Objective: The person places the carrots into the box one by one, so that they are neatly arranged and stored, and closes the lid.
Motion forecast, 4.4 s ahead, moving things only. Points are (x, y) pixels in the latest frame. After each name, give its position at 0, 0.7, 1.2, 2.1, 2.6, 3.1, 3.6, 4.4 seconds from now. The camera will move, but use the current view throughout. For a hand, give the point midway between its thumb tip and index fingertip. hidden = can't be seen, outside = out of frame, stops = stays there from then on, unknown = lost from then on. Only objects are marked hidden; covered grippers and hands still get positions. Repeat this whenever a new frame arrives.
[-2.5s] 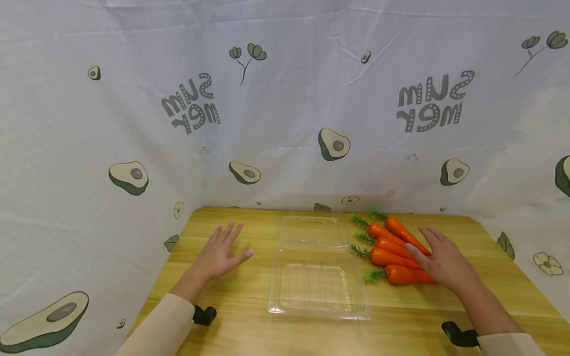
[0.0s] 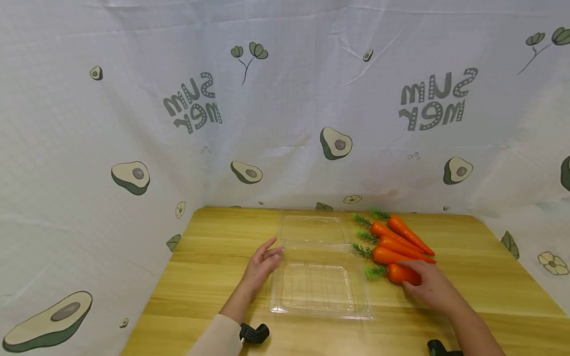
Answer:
orange carrot with green top: (407, 275) (401, 274) (398, 275) (405, 264) (382, 254) (358, 253) (337, 258) (319, 279)
right hand: (408, 274) (405, 276) (403, 278) (414, 265) (390, 255) (366, 253) (344, 260) (328, 282)

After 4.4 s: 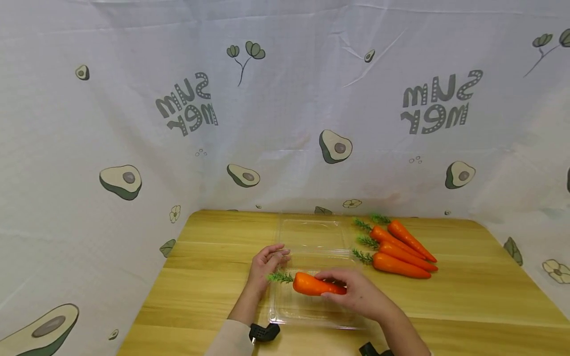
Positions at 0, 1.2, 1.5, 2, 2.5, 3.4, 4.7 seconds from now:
orange carrot with green top: (318, 287) (323, 310) stops
orange carrot with green top: (398, 266) (398, 266) (398, 266) (398, 266) (395, 263) (395, 265) (385, 250)
right hand: (327, 291) (333, 291) (355, 268) (390, 255) (403, 260) (405, 267) (395, 254)

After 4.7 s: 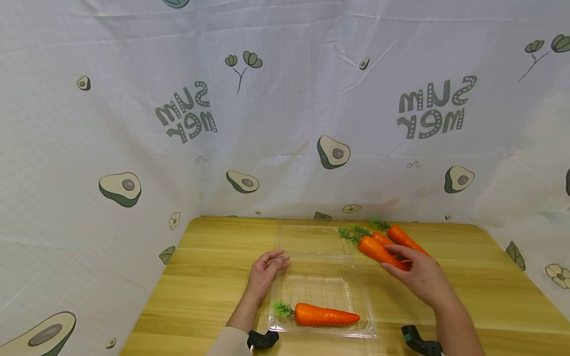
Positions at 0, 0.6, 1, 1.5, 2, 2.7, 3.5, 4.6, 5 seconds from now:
orange carrot with green top: (380, 253) (365, 258) (353, 262) (339, 270) (326, 281) (319, 293) (321, 298) stops
right hand: (394, 259) (377, 263) (366, 267) (351, 275) (337, 285) (327, 298) (329, 305) (361, 267) (388, 257)

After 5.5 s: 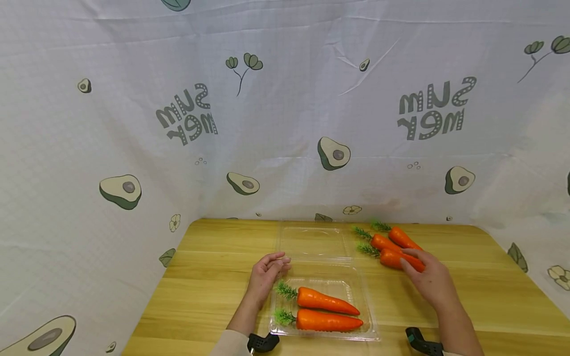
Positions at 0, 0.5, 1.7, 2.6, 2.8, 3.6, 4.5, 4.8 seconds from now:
orange carrot with green top: (403, 261) (403, 262) (397, 267) (400, 249) (396, 247) (368, 250) (340, 264) (333, 270)
right hand: (411, 257) (416, 262) (412, 271) (417, 254) (414, 254) (388, 259) (358, 271) (350, 277)

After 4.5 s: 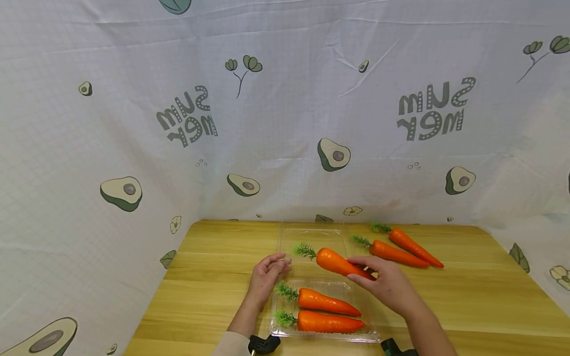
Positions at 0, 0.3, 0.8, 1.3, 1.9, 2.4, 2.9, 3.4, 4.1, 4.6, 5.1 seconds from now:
orange carrot with green top: (340, 265) (334, 271) (326, 279) (325, 285) stops
orange carrot with green top: (396, 255) (396, 255) (396, 255) (396, 255) (396, 255) (396, 255) (396, 255) (390, 250) (388, 253) (387, 251) (383, 246)
right hand: (358, 271) (351, 278) (342, 285) (340, 290) (343, 288) (362, 273) (395, 255) (401, 251) (407, 259) (404, 260) (399, 255)

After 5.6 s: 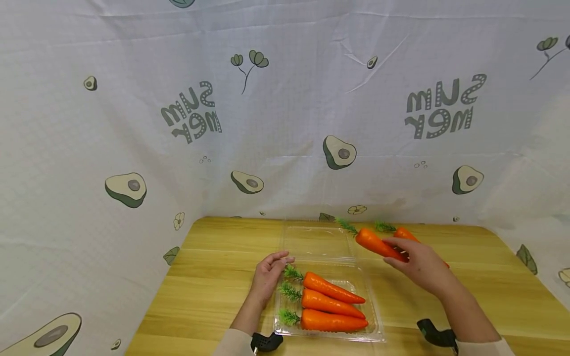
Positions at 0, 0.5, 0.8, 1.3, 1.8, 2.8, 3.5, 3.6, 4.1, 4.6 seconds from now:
orange carrot with green top: (379, 246) (362, 257) (350, 270) (332, 299) (330, 310) stops
right hand: (395, 254) (378, 266) (366, 279) (346, 305) (343, 317) (359, 293) (385, 262) (389, 259) (409, 247) (430, 241)

